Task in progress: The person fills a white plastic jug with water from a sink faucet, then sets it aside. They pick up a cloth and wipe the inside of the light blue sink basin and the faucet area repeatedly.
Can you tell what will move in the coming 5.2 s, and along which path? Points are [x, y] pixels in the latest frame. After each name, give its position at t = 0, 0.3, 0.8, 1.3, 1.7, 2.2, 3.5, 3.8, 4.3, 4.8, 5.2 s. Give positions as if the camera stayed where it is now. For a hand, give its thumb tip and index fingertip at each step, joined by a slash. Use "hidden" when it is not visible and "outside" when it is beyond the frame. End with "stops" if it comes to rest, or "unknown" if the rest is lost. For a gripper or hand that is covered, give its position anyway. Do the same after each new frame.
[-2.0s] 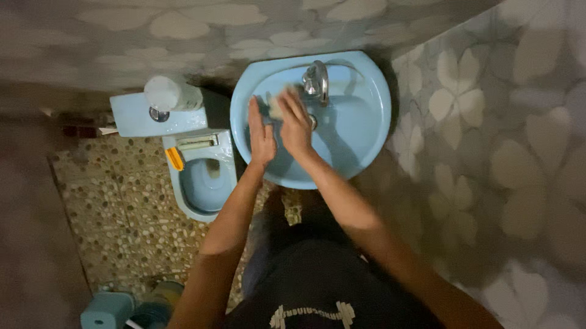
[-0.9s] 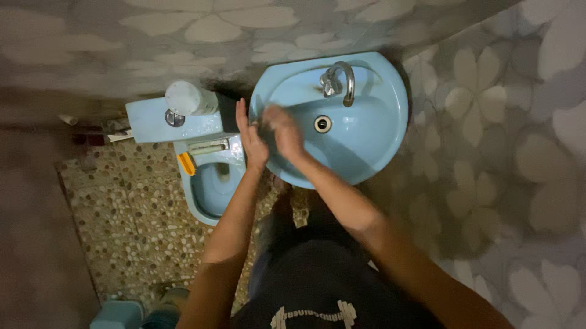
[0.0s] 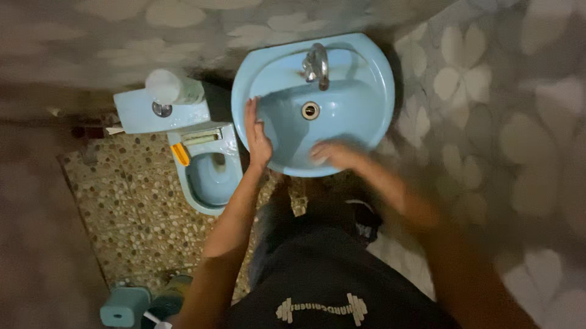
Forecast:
off-white cleaning cloth: [318, 155] [316, 145] [315, 125] [314, 127] [314, 121] [313, 123] [323, 120] [335, 120] [326, 123] [324, 128] [332, 126]
left hand: [258, 121]/[255, 99] [288, 135]/[287, 113] [306, 118]/[317, 120] [320, 145]/[320, 142] [318, 143]/[314, 141] [309, 128]/[307, 119] [321, 126]/[321, 119] [319, 127]/[316, 127] [313, 127]/[311, 108] [314, 122]/[314, 119] [320, 115]/[320, 111]
right hand: [327, 158]/[314, 161] [321, 151]/[309, 145] [324, 125]/[325, 104] [330, 134]/[308, 128] [317, 124]/[314, 117] [315, 133]/[317, 130] [331, 120]/[332, 111] [354, 109]/[345, 107] [337, 132]/[332, 112] [330, 134]/[332, 118] [348, 120]/[339, 116]

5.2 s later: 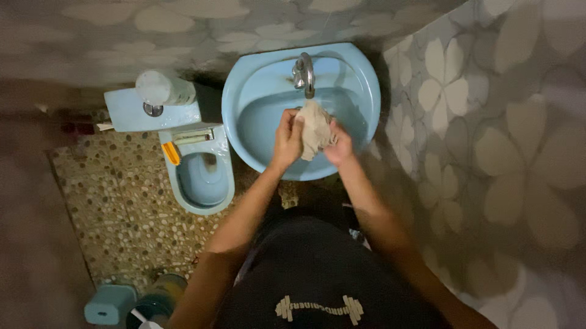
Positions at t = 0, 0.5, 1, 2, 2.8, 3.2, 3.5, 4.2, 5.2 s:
off-white cleaning cloth: [314, 129] [314, 52] [309, 84] [297, 51] [341, 40] [303, 21] [317, 41] [295, 68] [299, 62]
left hand: [301, 118]/[301, 114] [274, 81]/[288, 79] [302, 53]/[311, 67] [304, 84]/[293, 77] [306, 80]/[295, 77] stops
right hand: [331, 123]/[323, 119] [330, 57]/[320, 48] [306, 101]/[324, 78] [298, 69]/[302, 41] [333, 59]/[343, 37] [299, 39]/[287, 31] [315, 56]/[320, 45] [295, 89]/[308, 71] [289, 75]/[292, 67]

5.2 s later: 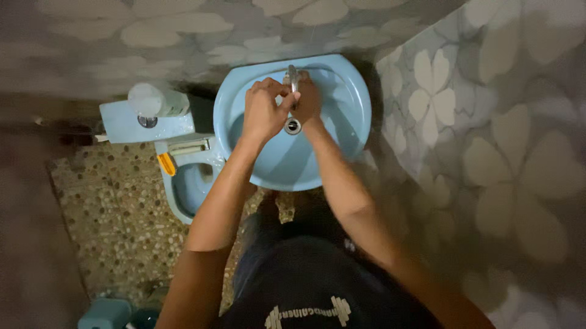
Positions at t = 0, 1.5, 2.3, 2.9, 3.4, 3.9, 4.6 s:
off-white cleaning cloth: [295, 79] [318, 61] [310, 64] [319, 71] [317, 77] [302, 99] [329, 71]
left hand: [297, 96]/[288, 97] [286, 134]/[287, 131] [294, 137]/[293, 139] [300, 138]/[300, 140] [292, 135]/[291, 135] [276, 137]/[277, 136] [288, 142]/[289, 145]
right hand: [285, 91]/[288, 83] [310, 85]/[302, 70] [306, 86]/[297, 66] [307, 85]/[301, 70] [305, 94]/[304, 73] [285, 104]/[304, 97] [321, 83]/[317, 67]

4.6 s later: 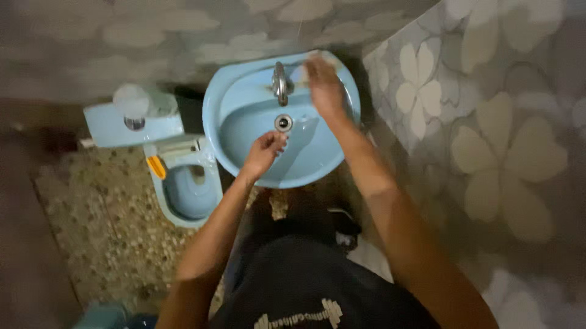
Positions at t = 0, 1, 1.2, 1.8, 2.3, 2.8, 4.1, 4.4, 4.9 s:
off-white cleaning cloth: [320, 63] [335, 152] [302, 175] [217, 136] [218, 71] [204, 95] [255, 74] [228, 121] [263, 67]
left hand: [284, 137]/[285, 140] [261, 133]/[271, 140] [239, 133]/[251, 139] [189, 153]/[193, 138] [165, 145]/[172, 129] [154, 154]/[163, 136] [178, 144]/[195, 130] [178, 139]/[198, 123] [179, 137]/[199, 121]
right hand: [314, 76]/[309, 59] [336, 164]/[328, 151] [307, 178]/[299, 165] [206, 151]/[207, 133] [202, 102]/[200, 93] [207, 118]/[209, 112] [254, 95]/[245, 72] [235, 129]/[228, 109] [248, 79]/[250, 57]

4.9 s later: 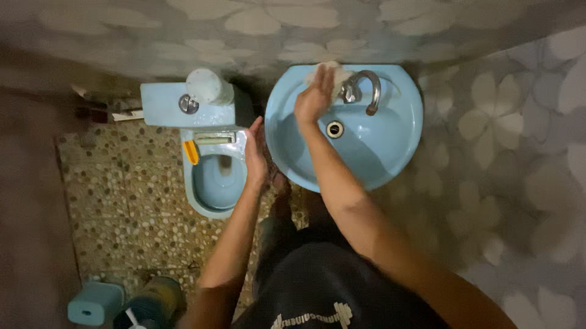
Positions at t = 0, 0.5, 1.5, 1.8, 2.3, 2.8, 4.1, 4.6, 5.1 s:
off-white cleaning cloth: [330, 77] [318, 83] [295, 157] [319, 158] [313, 118] [368, 128] [332, 149] [356, 125] [334, 160]
left hand: [245, 132]/[261, 119] [239, 136]/[254, 121] [248, 144]/[261, 131] [259, 142]/[270, 130] [251, 141]/[265, 129] [255, 138]/[268, 125] [268, 135]/[282, 124] [282, 137]/[296, 129] [287, 133]/[300, 127]
right hand: [311, 85]/[320, 65] [302, 106]/[299, 84] [296, 163]/[295, 153] [315, 165]/[309, 162] [306, 129]/[309, 114] [357, 144]/[355, 130] [327, 157]/[327, 148] [344, 142]/[343, 127] [329, 168]/[330, 167]

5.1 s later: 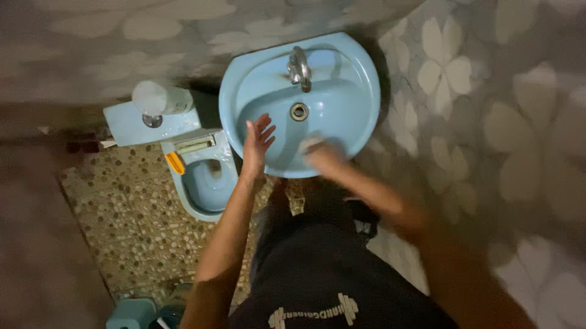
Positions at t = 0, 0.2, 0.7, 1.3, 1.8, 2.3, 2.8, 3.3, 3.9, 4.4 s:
off-white cleaning cloth: [311, 144] [352, 110] [300, 169] [345, 46] [319, 126] [321, 135] [314, 118] [338, 144] [311, 141] [307, 123]
left hand: [247, 125]/[265, 117] [253, 123]/[272, 115] [270, 120]/[286, 116] [282, 120]/[297, 116] [316, 138]/[307, 108] [321, 144]/[320, 127] [316, 129]/[323, 117] [343, 152]/[352, 150] [323, 152]/[314, 155] [315, 136]/[306, 136]
right hand: [307, 153]/[309, 151] [351, 131]/[350, 123] [301, 180]/[293, 174] [338, 73]/[331, 57] [325, 128]/[321, 118] [327, 126]/[321, 120] [324, 133]/[327, 112] [350, 111]/[312, 107] [306, 110]/[300, 120] [310, 102]/[305, 109]

